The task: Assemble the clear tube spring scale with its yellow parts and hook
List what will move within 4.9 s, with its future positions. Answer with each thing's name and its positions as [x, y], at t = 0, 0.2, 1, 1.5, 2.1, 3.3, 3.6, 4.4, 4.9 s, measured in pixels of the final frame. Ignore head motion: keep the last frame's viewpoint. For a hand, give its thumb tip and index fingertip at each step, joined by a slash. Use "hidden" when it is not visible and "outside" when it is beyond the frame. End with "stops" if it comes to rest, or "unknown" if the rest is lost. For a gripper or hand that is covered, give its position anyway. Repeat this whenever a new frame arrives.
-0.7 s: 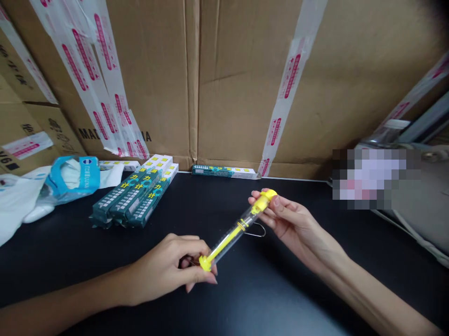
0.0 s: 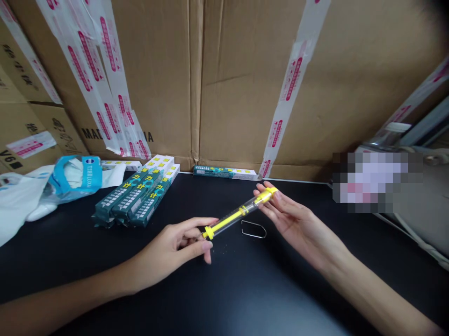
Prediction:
clear tube spring scale with yellow parts: [240, 214] [242, 212] [235, 230] [235, 232] [223, 210] [218, 212] [217, 211] [219, 214] [213, 223]
left hand: [215, 243]/[219, 222] [212, 238]/[219, 224] [190, 254]/[234, 250] [192, 257]/[233, 252] [198, 213]/[205, 209] [197, 214]/[199, 212] [196, 214]/[199, 211] [203, 221]/[200, 216] [204, 229]/[203, 229]
right hand: [272, 192]/[267, 180] [273, 190]/[267, 179] [263, 201]/[255, 190] [260, 202]/[253, 197] [259, 200]/[250, 192] [252, 203]/[249, 217] [256, 198]/[255, 221] [253, 208]/[247, 200] [249, 212]/[242, 207]

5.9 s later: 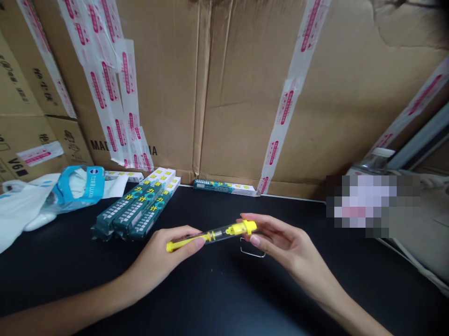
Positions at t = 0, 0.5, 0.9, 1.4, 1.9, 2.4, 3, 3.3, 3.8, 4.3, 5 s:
clear tube spring scale with yellow parts: [211, 236] [210, 241] [210, 245] [210, 242] [210, 247] [212, 243] [211, 249] [211, 250] [211, 245] stops
left hand: [206, 240]/[207, 246] [204, 246]/[207, 239] [205, 252]/[210, 240] [203, 239]/[201, 259] [202, 235]/[206, 265] [205, 251]/[208, 239] [206, 255]/[209, 256] [207, 255]/[208, 259] [206, 250]/[208, 256] [207, 250]/[207, 258] [206, 247]/[208, 253]
right hand: [249, 236]/[242, 218] [247, 233]/[240, 231] [245, 230]/[243, 246] [246, 242]/[240, 228] [249, 243]/[246, 229] [247, 238]/[241, 227] [245, 240]/[239, 232] [246, 240]/[239, 232] [247, 243]/[241, 221] [245, 234]/[239, 234] [248, 235]/[240, 228]

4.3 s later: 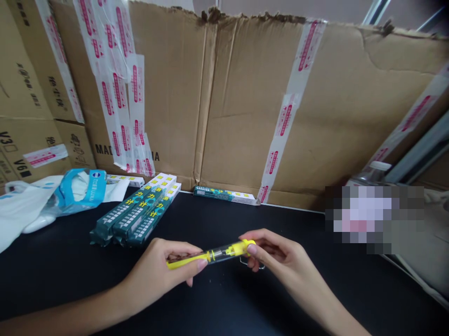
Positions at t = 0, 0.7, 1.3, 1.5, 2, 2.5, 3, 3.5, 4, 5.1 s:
clear tube spring scale with yellow parts: [211, 256] [211, 252] [228, 239] [227, 236] [228, 240] [233, 234] [235, 234] [238, 233] [231, 237] [212, 250]
left hand: [207, 259]/[206, 268] [206, 256]/[207, 262] [207, 263]/[208, 242] [202, 249]/[208, 237] [193, 236]/[191, 265] [196, 234]/[197, 238] [194, 237]/[198, 239] [196, 237]/[193, 251] [187, 231]/[183, 253] [205, 259]/[207, 255]
right hand: [246, 244]/[239, 243] [248, 244]/[240, 237] [267, 222]/[254, 222] [258, 230]/[249, 217] [253, 239]/[252, 230] [259, 229]/[255, 223] [259, 229]/[255, 221] [265, 226]/[261, 217] [258, 232]/[256, 224] [246, 243]/[239, 235]

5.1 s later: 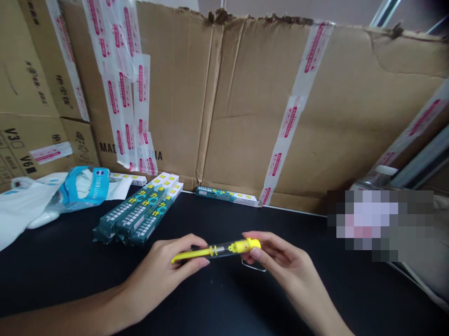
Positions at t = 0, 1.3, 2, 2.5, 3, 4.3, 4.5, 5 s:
clear tube spring scale with yellow parts: [214, 251] [213, 248] [211, 255] [207, 252] [194, 253] [192, 255] stops
U-shaped metal wire loop: [253, 263] [252, 259] [250, 251] [247, 250] [240, 264] [235, 263] [236, 268] [235, 268]
left hand: [207, 259]/[209, 255] [206, 253]/[206, 251] [206, 261]/[204, 259] [209, 261]/[216, 247] [212, 261]/[220, 253] [224, 262]/[213, 260] [232, 271]/[216, 266] [228, 271]/[216, 264]
right hand: [249, 245]/[242, 236] [254, 261]/[254, 257] [250, 248]/[255, 253] [247, 245]/[250, 251] [239, 251]/[241, 258] [238, 259]/[227, 255] [236, 266]/[224, 256] [235, 265]/[221, 256]

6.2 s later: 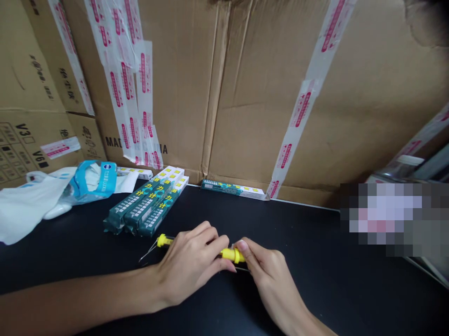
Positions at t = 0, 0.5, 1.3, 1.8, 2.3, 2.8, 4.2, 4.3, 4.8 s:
clear tube spring scale with yellow parts: [201, 249] [202, 250] [202, 257] [200, 258] [199, 259] [200, 254] [201, 250] [200, 250] [200, 255]
U-shaped metal wire loop: [240, 259] [242, 262] [245, 264] [247, 261] [247, 261] [243, 256] [250, 255] [249, 253] [242, 240]
left hand: [235, 264]/[221, 257] [233, 264]/[226, 255] [248, 275]/[225, 259] [245, 269]/[223, 259] [234, 270]/[221, 262] [228, 268]/[225, 241] [226, 250]/[220, 243] [225, 250]/[219, 245] [226, 258]/[219, 254]
right hand: [237, 238]/[248, 270] [237, 237]/[250, 269] [252, 258]/[236, 260] [248, 247]/[236, 257] [245, 245]/[235, 259] [241, 241]/[233, 254] [236, 265]/[232, 233] [241, 256]/[235, 232] [248, 242]/[242, 244]

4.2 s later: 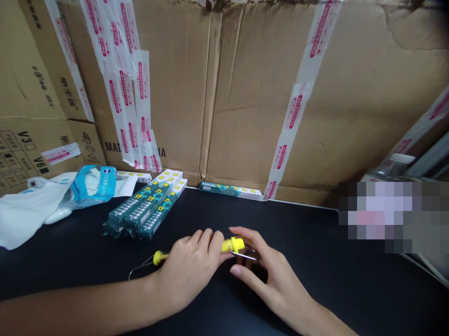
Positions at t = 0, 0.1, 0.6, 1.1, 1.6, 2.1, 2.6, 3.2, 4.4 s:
clear tube spring scale with yellow parts: [199, 251] [199, 251] [198, 256] [200, 259] [201, 271] [200, 277] [220, 261] [217, 259] [212, 255]
U-shaped metal wire loop: [246, 255] [246, 253] [239, 240] [244, 246] [235, 251] [232, 255] [237, 258] [230, 254] [230, 253]
left hand: [224, 251]/[218, 244] [223, 251]/[217, 246] [224, 259]/[217, 255] [228, 254]/[219, 258] [226, 265]/[225, 258] [219, 276]/[221, 268] [216, 260]/[217, 259] [218, 261]/[217, 261] [198, 257]/[207, 252]
right hand: [234, 265]/[229, 234] [238, 256]/[232, 233] [244, 241]/[238, 244] [244, 234]/[249, 263] [237, 243]/[253, 278] [233, 246]/[250, 284] [255, 227]/[255, 259] [236, 255]/[230, 246] [232, 259]/[226, 253]

